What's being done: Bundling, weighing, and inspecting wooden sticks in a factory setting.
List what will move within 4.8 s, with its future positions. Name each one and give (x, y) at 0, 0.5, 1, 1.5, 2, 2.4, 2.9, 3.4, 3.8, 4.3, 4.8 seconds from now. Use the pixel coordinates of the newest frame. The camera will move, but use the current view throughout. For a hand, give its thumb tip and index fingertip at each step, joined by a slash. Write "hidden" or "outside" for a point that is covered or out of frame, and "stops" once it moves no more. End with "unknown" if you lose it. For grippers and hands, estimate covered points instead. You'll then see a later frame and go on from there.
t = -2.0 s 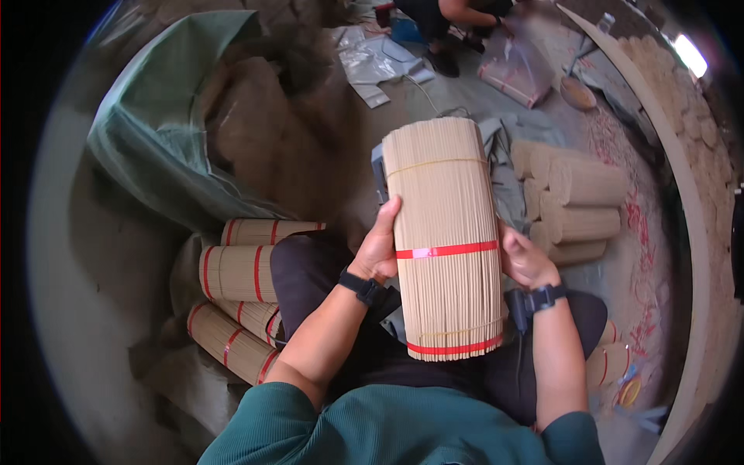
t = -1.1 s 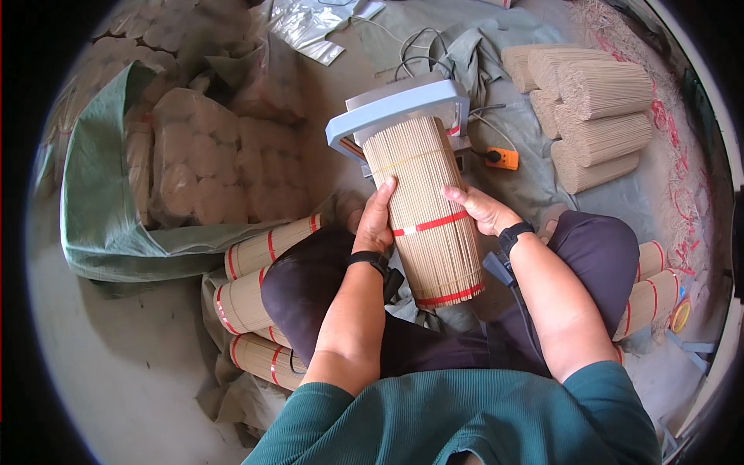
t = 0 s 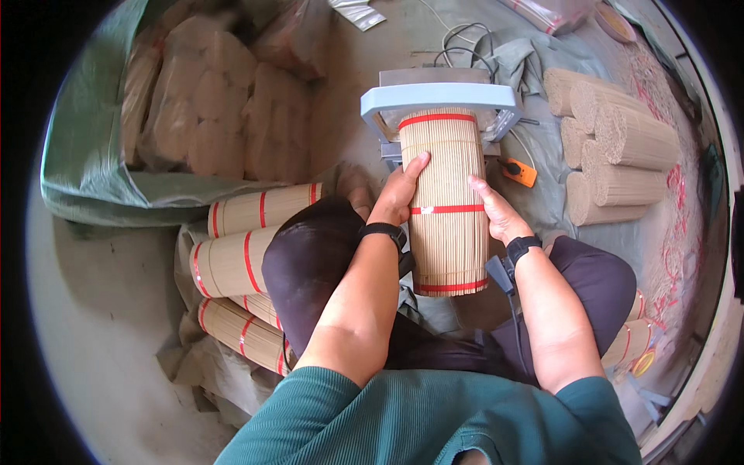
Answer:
bundle of wooden sticks with red straps: (445, 201) (443, 202) (445, 202) (442, 202) (445, 213) (458, 249) (452, 394) (440, 345) (507, 281) (498, 241) (482, 253)
left hand: (426, 154)/(431, 163) (425, 154)/(432, 163) (429, 155)/(432, 163) (426, 155)/(430, 162) (431, 160)/(432, 169) (439, 186)/(450, 176) (358, 243)/(440, 168) (349, 282)/(426, 158) (477, 273)/(476, 177) (468, 275)/(463, 202) (454, 264)/(474, 236)
right hand: (473, 176)/(456, 181) (472, 176)/(457, 180) (475, 176)/(461, 180) (472, 175)/(459, 180) (474, 182)/(459, 185) (505, 231)/(491, 205) (471, 427)/(546, 398) (482, 371)/(541, 279) (506, 298)/(535, 220) (494, 275)/(520, 222) (532, 246)/(538, 224)

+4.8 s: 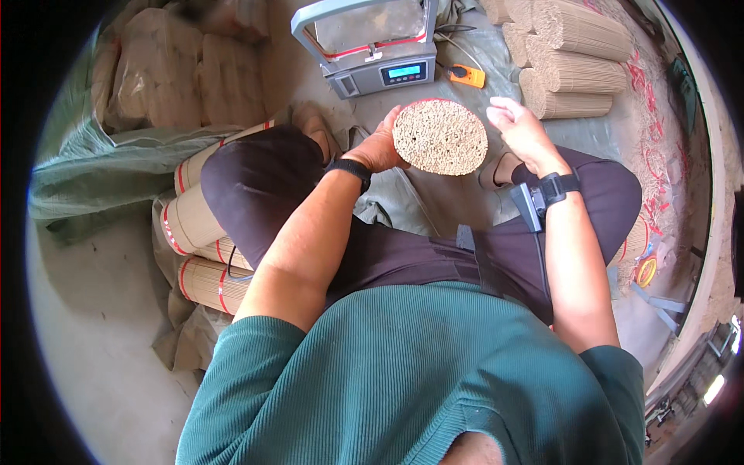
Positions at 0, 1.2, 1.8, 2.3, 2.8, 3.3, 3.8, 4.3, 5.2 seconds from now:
left hand: (417, 163)/(432, 131) (390, 102)/(386, 97) (411, 107)/(408, 111) (412, 105)/(409, 111) (411, 104)/(408, 111) (413, 104)/(408, 105) stops
right hand: (489, 121)/(491, 104) (469, 102)/(469, 98) (450, 96)/(454, 100) (448, 99)/(454, 103) (446, 92)/(451, 97) (447, 94)/(452, 97) (443, 94)/(453, 94) (443, 94)/(452, 94) (443, 93)/(447, 92)

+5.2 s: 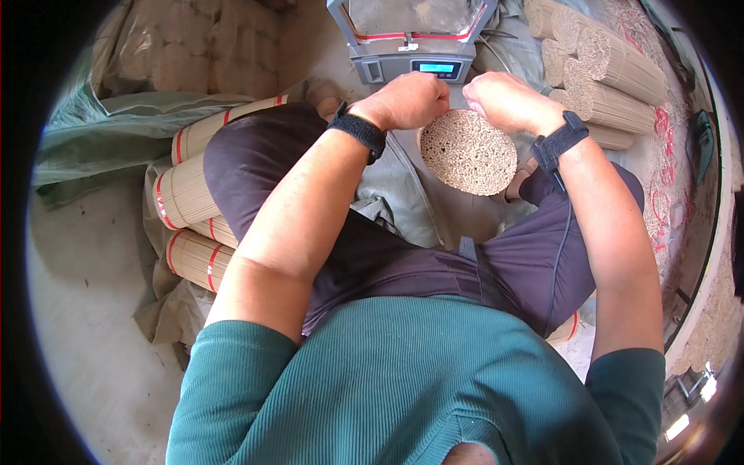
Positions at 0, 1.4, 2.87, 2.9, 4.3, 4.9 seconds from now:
left hand: (443, 106)/(441, 109) (427, 117)/(422, 117) (431, 123)/(428, 122) (432, 122)/(428, 121) (426, 121)/(424, 121) (424, 119)/(422, 120)
right hand: (476, 103)/(480, 102) (474, 109)/(477, 109) (468, 108)/(472, 105) (469, 108)/(471, 105) (493, 114)/(497, 115) (501, 117)/(508, 118)

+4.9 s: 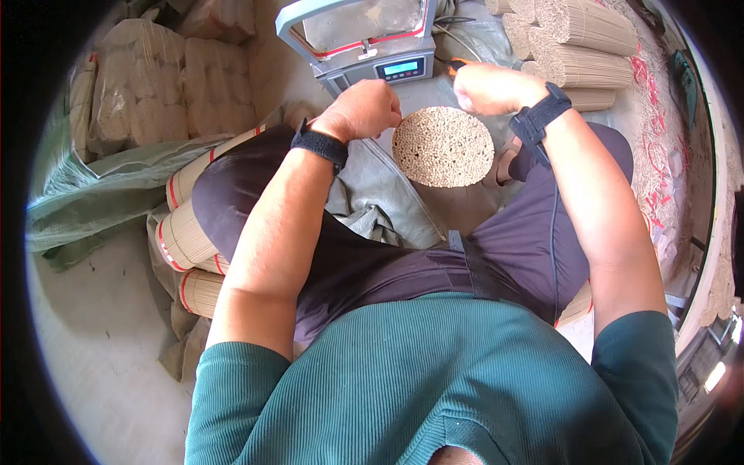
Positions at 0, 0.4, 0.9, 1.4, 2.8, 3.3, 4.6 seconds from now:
bundle of wooden sticks with red straps: (443, 146) (441, 144) (445, 145) (446, 150) outside outside outside
left hand: (394, 121)/(394, 122) (395, 117)/(394, 118) (396, 116)/(397, 117) (411, 106)/(435, 120) (294, 12)/outside outside outside
right hand: (470, 101)/(477, 101) (477, 106)/(483, 109) (481, 112)/(488, 119) (479, 112)/(452, 124) (488, 51)/outside outside (534, 8)/(507, 10)

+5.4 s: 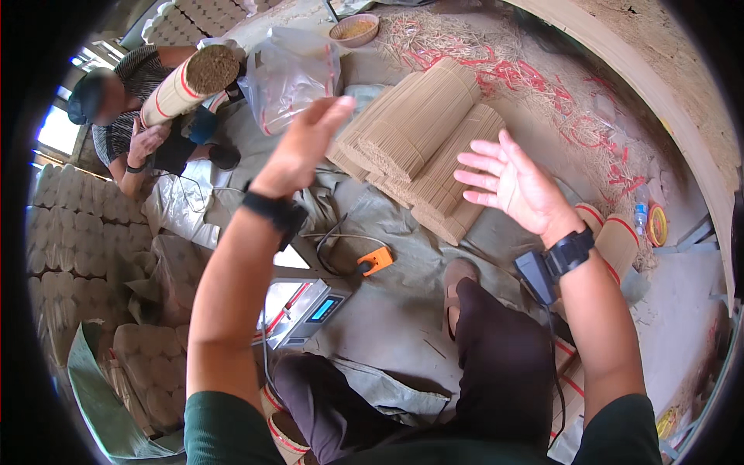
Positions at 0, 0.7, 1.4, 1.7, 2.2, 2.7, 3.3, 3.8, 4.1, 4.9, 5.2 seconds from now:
bundle of wooden sticks with rubber bands: (418, 120) (432, 117) (489, 158) (493, 168) (382, 288) (281, 423) (274, 426) (288, 407) (304, 390) (318, 365) (315, 356)
left hand: (349, 98)/(345, 105) (442, 116)/(409, 106) (476, 156)/(453, 143) (483, 210)/(460, 158) (253, 278)/(341, 242) (228, 400)/(270, 342) (227, 406)/(261, 359) (238, 397)/(265, 376) (237, 408)/(278, 368) (285, 370)/(307, 351) (284, 357)/(304, 344)
right hand: (508, 132)/(471, 148) (497, 165)/(469, 177) (518, 164)/(489, 163) (536, 179)/(488, 174) (488, 230)/(406, 254) outside/(205, 409) outside/(212, 426) (256, 418)/(256, 317) (312, 353)/(305, 350) (307, 352)/(314, 339) (301, 343)/(312, 331)

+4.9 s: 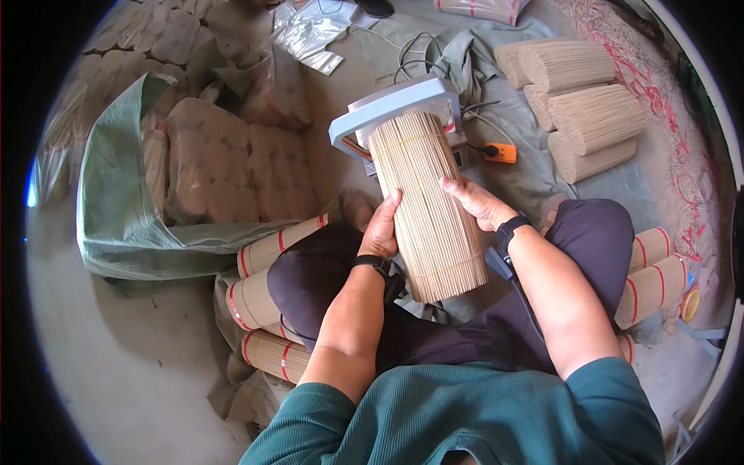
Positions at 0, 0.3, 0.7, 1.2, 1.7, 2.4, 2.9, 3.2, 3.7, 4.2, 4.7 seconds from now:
bundle of wooden sticks with rubber bands: (427, 206) (420, 198) (422, 197) (424, 197) (428, 187) (427, 188) (428, 191) (426, 191) (409, 148) (406, 141) (406, 140)
left hand: (396, 190)/(416, 189) (390, 183)/(409, 184) (395, 182)/(410, 186) (397, 177)/(415, 180) (411, 192)/(430, 193) (418, 204)/(425, 200) (418, 208)/(426, 202) (415, 202)/(423, 198) (396, 158)/(406, 162) unknown
right hand: (443, 179)/(432, 180) (433, 171)/(428, 174) (435, 170)/(430, 172) (443, 177)/(438, 187) (448, 193)/(445, 192) (443, 200)/(454, 195) (444, 205)/(455, 198) (446, 200)/(450, 197) (424, 155)/(440, 155) (418, 149)/(441, 146) (418, 148)/(439, 147)

